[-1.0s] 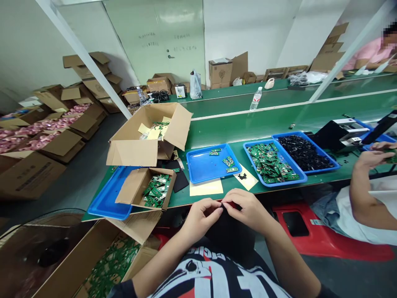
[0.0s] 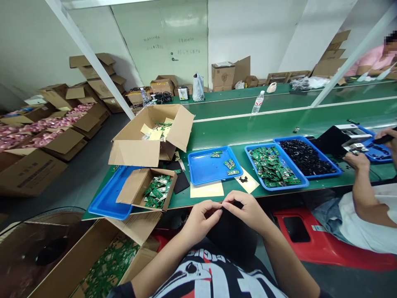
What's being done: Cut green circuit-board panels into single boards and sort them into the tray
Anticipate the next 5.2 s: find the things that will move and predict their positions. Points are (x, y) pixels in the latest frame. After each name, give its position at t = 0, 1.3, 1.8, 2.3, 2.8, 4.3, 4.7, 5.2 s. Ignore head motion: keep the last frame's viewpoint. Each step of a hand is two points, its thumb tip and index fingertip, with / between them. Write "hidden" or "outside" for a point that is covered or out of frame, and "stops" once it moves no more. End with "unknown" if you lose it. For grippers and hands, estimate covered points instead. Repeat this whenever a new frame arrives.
black foam sheet: (232, 233) (233, 235) (222, 210) (202, 192) (205, 188) stops
thin black foam strip: hidden hidden (245, 192) (294, 199) (297, 205) (246, 228) (216, 205) (200, 190)
small green circuit board: (233, 172) (233, 172) (233, 172) (233, 172) (233, 172) (201, 181) (193, 211) (178, 191)
left hand: (222, 212)/(228, 210) (219, 212)/(223, 209) (200, 199)/(199, 199) (187, 189)/(186, 189) (193, 185)/(191, 175) (200, 179)/(200, 173) (198, 200)/(200, 200) (185, 186)/(191, 183)
right hand: (225, 205)/(224, 209) (223, 202)/(222, 205) (265, 186)/(262, 188) (306, 197)/(304, 196) (307, 203)/(301, 203) (239, 209)/(242, 212) (222, 207)/(221, 206) (202, 196)/(202, 184)

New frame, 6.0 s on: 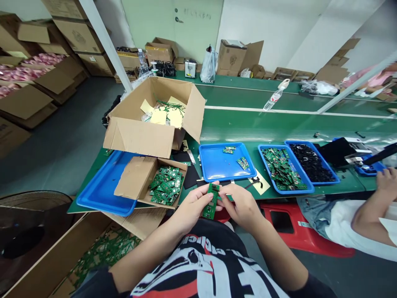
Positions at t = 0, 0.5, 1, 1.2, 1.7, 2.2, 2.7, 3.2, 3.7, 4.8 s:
thin black foam strip: (243, 188) (245, 193) (249, 193) (248, 192) (246, 193) (247, 189) (247, 192) (250, 191) (245, 191) (226, 200)
small green circuit board: (211, 202) (217, 214) (217, 211) (215, 210) (214, 209) (216, 212) (217, 211) (218, 216) (217, 220) (224, 200)
left hand: (219, 195)/(224, 185) (222, 201)/(226, 190) (220, 198)/(224, 192) (218, 196)/(222, 192) (214, 196)/(219, 190) (215, 198)/(223, 189) (217, 198)/(223, 191) (220, 198)/(224, 196) (222, 206)/(225, 216) (218, 203)/(222, 188)
right hand: (223, 197)/(217, 198) (227, 201)/(222, 202) (225, 201)/(218, 200) (222, 200)/(216, 199) (219, 203)/(213, 202) (222, 202)/(217, 201) (222, 203)/(217, 201) (225, 201)/(217, 192) (226, 204)/(219, 206) (233, 203)/(228, 204)

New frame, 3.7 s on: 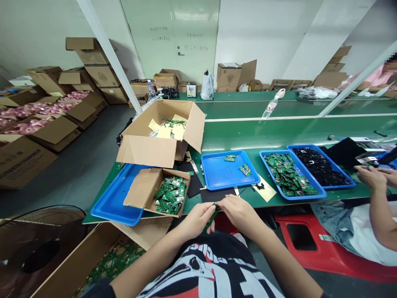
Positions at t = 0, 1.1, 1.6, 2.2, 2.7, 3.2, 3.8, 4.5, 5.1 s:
thin black foam strip: (241, 193) (223, 201) (220, 198) (221, 197) (223, 197) (224, 198) (233, 199) stops
small green circuit board: (212, 218) (215, 199) (210, 194) (216, 195) (220, 196) (222, 201) (220, 200) (220, 202) (219, 206)
left hand: (219, 207)/(223, 217) (216, 205)/(219, 191) (210, 195)/(216, 184) (210, 200)/(220, 195) (217, 201)/(222, 189) (219, 204)/(224, 191) (220, 203)/(220, 188) (220, 204)/(220, 191) (218, 205)/(220, 196)
right hand: (223, 205)/(217, 208) (229, 204)/(225, 205) (234, 214)/(227, 209) (223, 203)/(217, 195) (229, 202)/(223, 192) (225, 201)/(220, 191) (225, 199)/(221, 190) (225, 197)/(222, 198) (227, 199)/(223, 197)

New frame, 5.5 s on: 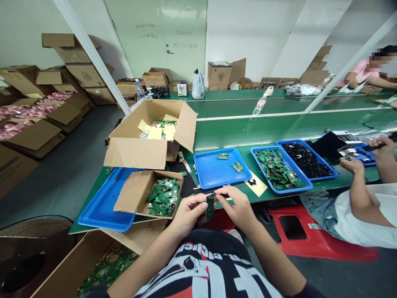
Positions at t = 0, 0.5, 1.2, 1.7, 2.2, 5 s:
thin black foam strip: (227, 199) (214, 202) hidden hidden hidden hidden
small green circuit board: (210, 207) (208, 215) hidden hidden (216, 197) hidden
left hand: (209, 206)/(213, 200) (212, 210)/(216, 210) unknown
right hand: (220, 196)/(215, 196) (220, 200)/(214, 203) (263, 194)/(245, 199) unknown

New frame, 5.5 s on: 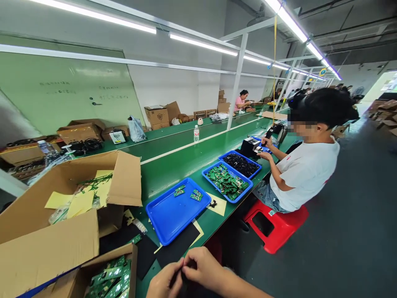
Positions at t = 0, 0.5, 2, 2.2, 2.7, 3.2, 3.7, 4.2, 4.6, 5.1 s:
thin black foam strip: hidden hidden hidden hidden hidden (191, 220) (178, 255) (170, 271) (170, 273) (174, 273)
small green circuit board: hidden hidden (224, 194) (231, 182) hidden hidden hidden hidden hidden hidden
small green circuit board: (195, 197) (195, 197) (195, 197) (195, 197) (195, 196) (180, 212) (145, 263) (143, 278) (142, 286) (139, 295)
left hand: (184, 274)/(189, 265) (183, 273)/(192, 270) (191, 243)/(190, 235) (186, 255)/(186, 248) (176, 274)/(177, 265) (171, 260)/(170, 251) (152, 246)/(157, 249) (169, 267)/(166, 263) (171, 275)/(164, 274) (169, 282)/(163, 282)
right hand: (184, 273)/(183, 273) (191, 267)/(188, 269) (222, 193)/(224, 189) (230, 181)/(231, 178) (197, 204)/(195, 201) (181, 214)/(186, 211) (173, 251)/(175, 247) (174, 269)/(170, 265) (173, 271)/(169, 273) (174, 270)/(168, 267)

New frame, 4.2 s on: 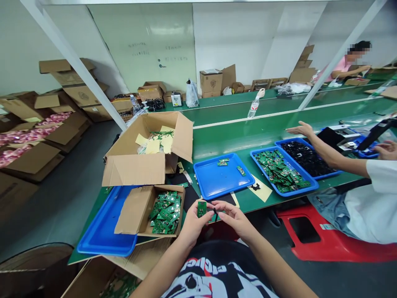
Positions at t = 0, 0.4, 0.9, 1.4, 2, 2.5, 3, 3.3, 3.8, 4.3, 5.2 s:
thin black foam strip: (216, 214) (215, 215) (217, 217) (223, 216) (222, 218) (223, 217) (222, 216) (222, 216) hidden hidden (239, 198)
small green circuit board: (202, 209) (202, 214) (202, 218) (195, 210) (211, 227) (212, 226) (212, 225) (211, 225) (216, 227) (217, 227) (217, 214)
left hand: (215, 211)/(211, 207) (216, 217)/(209, 213) (216, 221)/(209, 218) (204, 207)/(204, 205) (215, 217)/(220, 209) (216, 213)/(220, 208) (216, 212)/(220, 209) (217, 213)/(220, 211) (223, 217)/(223, 229) (223, 219)/(222, 232) (217, 220)/(224, 203)
right hand: (220, 215)/(215, 211) (218, 216)/(213, 215) (217, 215)/(211, 210) (223, 220)/(224, 226) (221, 218)/(224, 225) (222, 218)/(226, 226) (222, 217)/(226, 225) (223, 216)/(227, 223) (224, 210)/(225, 213) (223, 211)/(219, 212) (233, 207)/(226, 224)

